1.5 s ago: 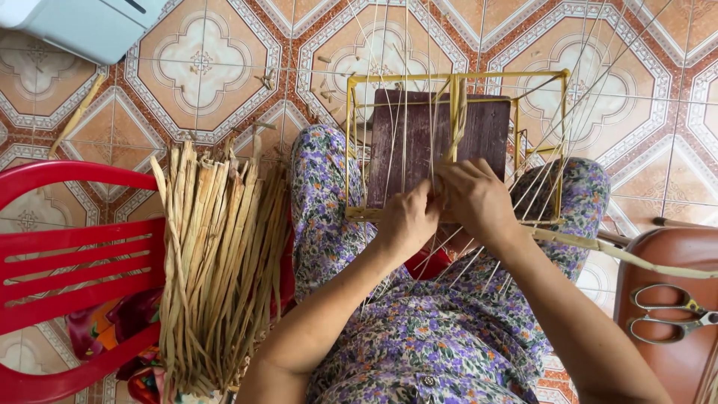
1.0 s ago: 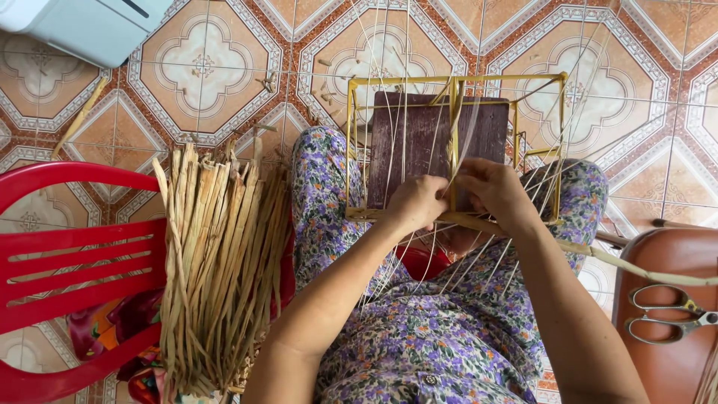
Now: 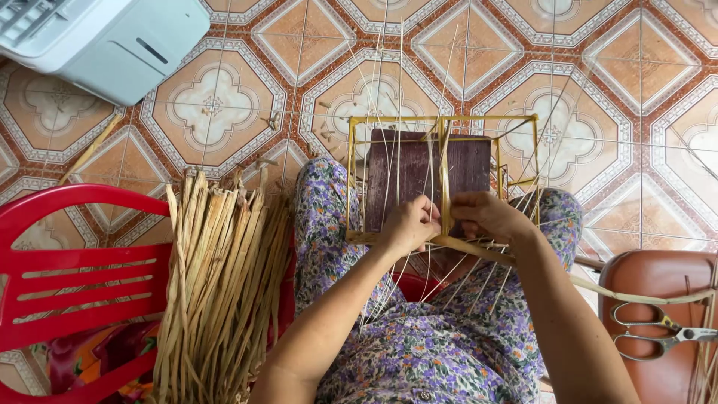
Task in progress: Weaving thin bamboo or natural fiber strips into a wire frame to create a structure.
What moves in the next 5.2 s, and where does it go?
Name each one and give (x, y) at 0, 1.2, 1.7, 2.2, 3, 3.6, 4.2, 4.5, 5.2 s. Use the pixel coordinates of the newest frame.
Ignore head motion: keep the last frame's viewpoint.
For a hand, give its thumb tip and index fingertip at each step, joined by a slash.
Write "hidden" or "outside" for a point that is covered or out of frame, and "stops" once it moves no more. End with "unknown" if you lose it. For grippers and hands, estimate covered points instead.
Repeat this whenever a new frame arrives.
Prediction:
long dried fiber strip: (578, 281) (576, 320) (563, 313) (559, 313) (561, 320) (546, 307) (588, 158) (513, 124) (584, 257)
short dried fiber strip: (444, 180) (533, 254) (512, 249) (512, 250) (526, 257) (530, 251) (485, 260) (491, 268) (484, 260)
left hand: (439, 224)/(435, 215) (366, 347)/(343, 249) unknown
right hand: (451, 210)/(446, 211) (520, 248)/(507, 243) (503, 246)/(490, 241) (507, 250)/(494, 246) (510, 252)/(498, 246) (516, 294)/(515, 282) (478, 231)/(479, 235) (487, 206)/(482, 210) (467, 218)/(471, 206)

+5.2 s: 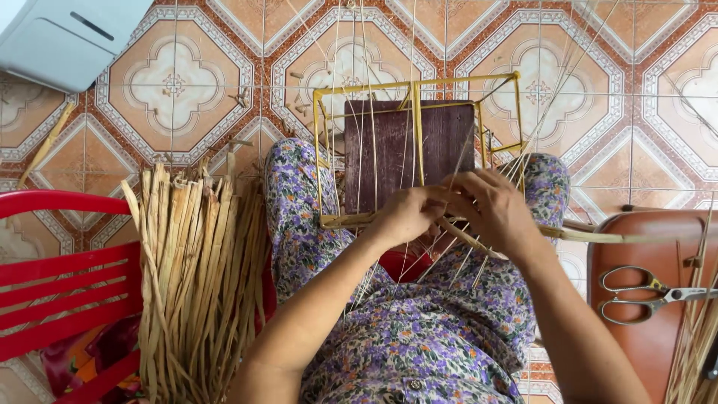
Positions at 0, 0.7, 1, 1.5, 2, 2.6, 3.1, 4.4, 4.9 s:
long dried fiber strip: (572, 236) (573, 266) (573, 275) (578, 237) (584, 253) (575, 272) (581, 283) (549, 199) (556, 109)
short dried fiber strip: (471, 241) (472, 246) (473, 247) (475, 250) (514, 202) (480, 164) (508, 189) (501, 225) (494, 236)
left hand: (443, 206)/(452, 203) (452, 214)/(453, 210) (443, 209)/(444, 215) (443, 199)/(445, 197) (461, 209)/(455, 209) (447, 203)/(446, 204) (465, 205)/(468, 202) (470, 207)/(466, 209) (461, 200)/(465, 197)
right hand: (450, 201)/(453, 187) (482, 210)/(485, 209) (443, 223)/(463, 215) (510, 233)/(509, 225) (485, 204)/(482, 195) (472, 197)/(472, 202) (479, 202)/(484, 192) (515, 203)/(515, 195) (498, 182)/(492, 186)

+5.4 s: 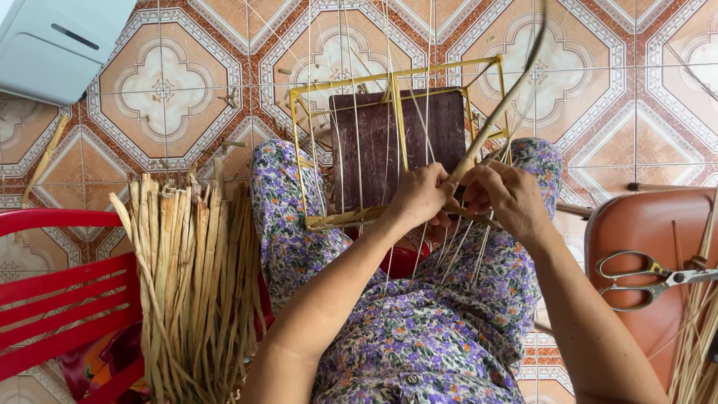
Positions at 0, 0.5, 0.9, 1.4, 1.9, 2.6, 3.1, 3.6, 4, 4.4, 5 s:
long dried fiber strip: (514, 90) (580, 197) (583, 234) (574, 214) (586, 245) (583, 251) (605, 242) (518, 207) (522, 213) (520, 211) (586, 237)
short dried fiber strip: (482, 219) (492, 231) (494, 228) (496, 209) (497, 169) (484, 165) (495, 199) hidden hidden hidden (511, 207)
dried fiber strip with dark end: hidden hidden hidden hidden hidden hidden hidden hidden (177, 257) (168, 264) (141, 212)
left hand: (450, 184)/(449, 189) (465, 187)/(468, 192) (448, 179)/(444, 173) (462, 188)/(461, 179) (471, 191)/(464, 188) (464, 183)/(463, 185) (482, 192)/(484, 190) (394, 190)/(400, 170) (201, 220)/(190, 221) (167, 212)/(172, 205) (160, 166)/(161, 128)
right hand: (482, 169)/(469, 183) (493, 200)/(500, 186) (502, 208)/(520, 206) (509, 218)/(506, 210) (491, 186)/(495, 188) (498, 167)/(499, 174) (503, 197)/(510, 187) (520, 199)/(536, 200) (525, 201)/(534, 199) (528, 201)/(533, 197) (531, 181)/(532, 176)

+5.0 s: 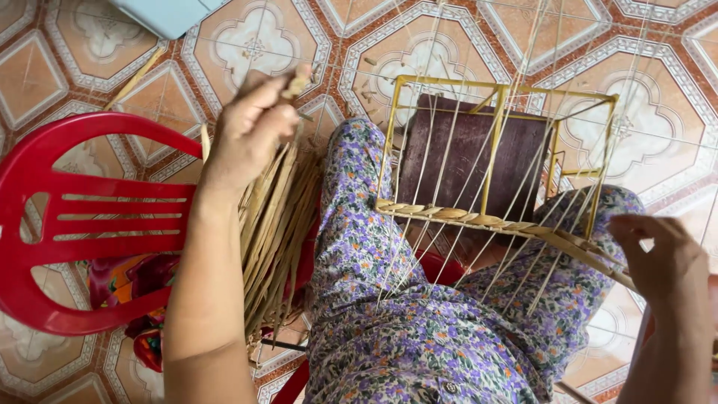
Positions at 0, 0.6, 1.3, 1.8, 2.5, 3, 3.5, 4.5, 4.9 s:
metal scissors: outside outside outside (690, 370) (646, 380) (591, 285) (635, 336) outside outside
dried fiber strip with dark end: (264, 146) (433, 224) (444, 213) (451, 221) (402, 253) (402, 252) (398, 236) (395, 254) (384, 258)
small brown fiber offcut: hidden hidden hidden hidden hidden (633, 215) hidden hidden outside
left hand: (293, 110)/(306, 76) (509, 205)/(509, 189) (500, 204)/(506, 191) (500, 203)/(509, 186) (525, 218)/(535, 202) (541, 234)/(557, 213) (534, 225)/(539, 214) (538, 234)/(543, 225) (525, 232)/(532, 221)
right hand: (613, 228)/(614, 224) (539, 191)/(535, 181) (676, 352)/(702, 364) (666, 381)/outside (618, 371)/(651, 323) (563, 311)/(579, 262) (599, 329)/(620, 294) (591, 254)/(578, 228) (682, 240)/outside

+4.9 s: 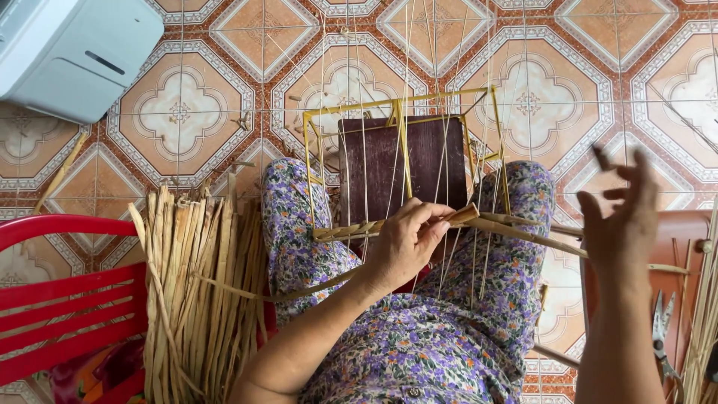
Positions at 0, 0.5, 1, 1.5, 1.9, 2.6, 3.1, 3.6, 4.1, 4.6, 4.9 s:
long dried fiber strip: (574, 250) (574, 250) (574, 250) (593, 266) (596, 251) (596, 260) (599, 207) (599, 149) (595, 179) (591, 224) (594, 229)
dried fiber strip with dark end: (325, 285) (582, 250) (615, 224) (611, 258) (606, 223) (612, 240) (619, 262) (598, 290) (581, 276) (587, 283) (605, 298)
small brown fiber offcut: (601, 157) (576, 144) stops
left hand: (446, 225)/(449, 212) (473, 224)/(475, 212) (470, 212)/(465, 199) (475, 212)/(469, 209) (471, 211)/(469, 207) (468, 199)/(463, 198) (485, 211)/(482, 211) (474, 208)/(476, 206) (483, 206)/(493, 197) (469, 194)/(466, 189) (488, 201)/(485, 200)
right hand: (582, 194)/(631, 154) (630, 257)/(622, 246) (638, 250)/(635, 227) (499, 224)/(494, 221) (491, 205)/(489, 202) (474, 227)/(483, 213) (514, 205)/(512, 205) (502, 188)/(501, 186) (509, 199)/(510, 186) (519, 221)/(524, 218) (498, 242)/(513, 229)

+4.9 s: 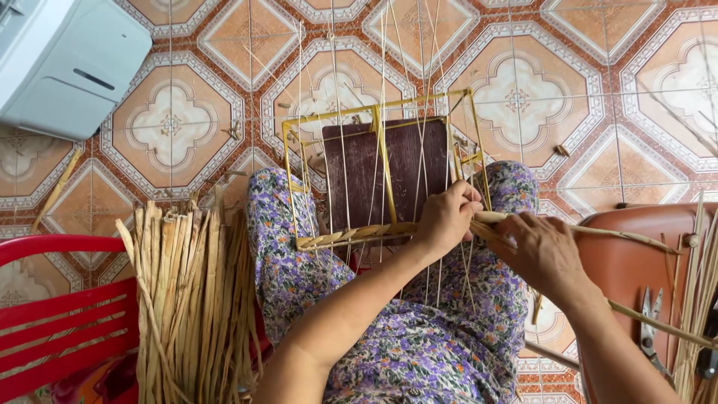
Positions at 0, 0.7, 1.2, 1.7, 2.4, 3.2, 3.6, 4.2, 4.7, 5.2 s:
long dried fiber strip: (583, 230) (582, 241) (586, 237) (579, 276) (576, 297) (561, 261) (566, 263) (563, 266) (606, 221) (492, 206)
dried fiber strip with dark end: (600, 299) (615, 209) (537, 100) (453, 97) (476, 145) (516, 167) (599, 202) (542, 125) (505, 102) (414, 116)
left hand: (480, 202)/(477, 200) (480, 203)/(473, 212) (477, 200)/(470, 208) (481, 198)/(474, 208) (473, 192)/(474, 189) (477, 213)/(483, 208) (480, 209)/(482, 205) (509, 210)/(495, 209) (500, 196)/(488, 201) (475, 192)/(482, 189)
right hand: (491, 244)/(506, 230) (533, 193)/(538, 191) (497, 187)/(504, 176) (499, 190)/(489, 180) (520, 213)/(525, 209) (541, 190)/(532, 193) (680, 199)/(697, 187) (639, 149)/(643, 134) (508, 210)/(507, 206) (494, 200)/(496, 200)

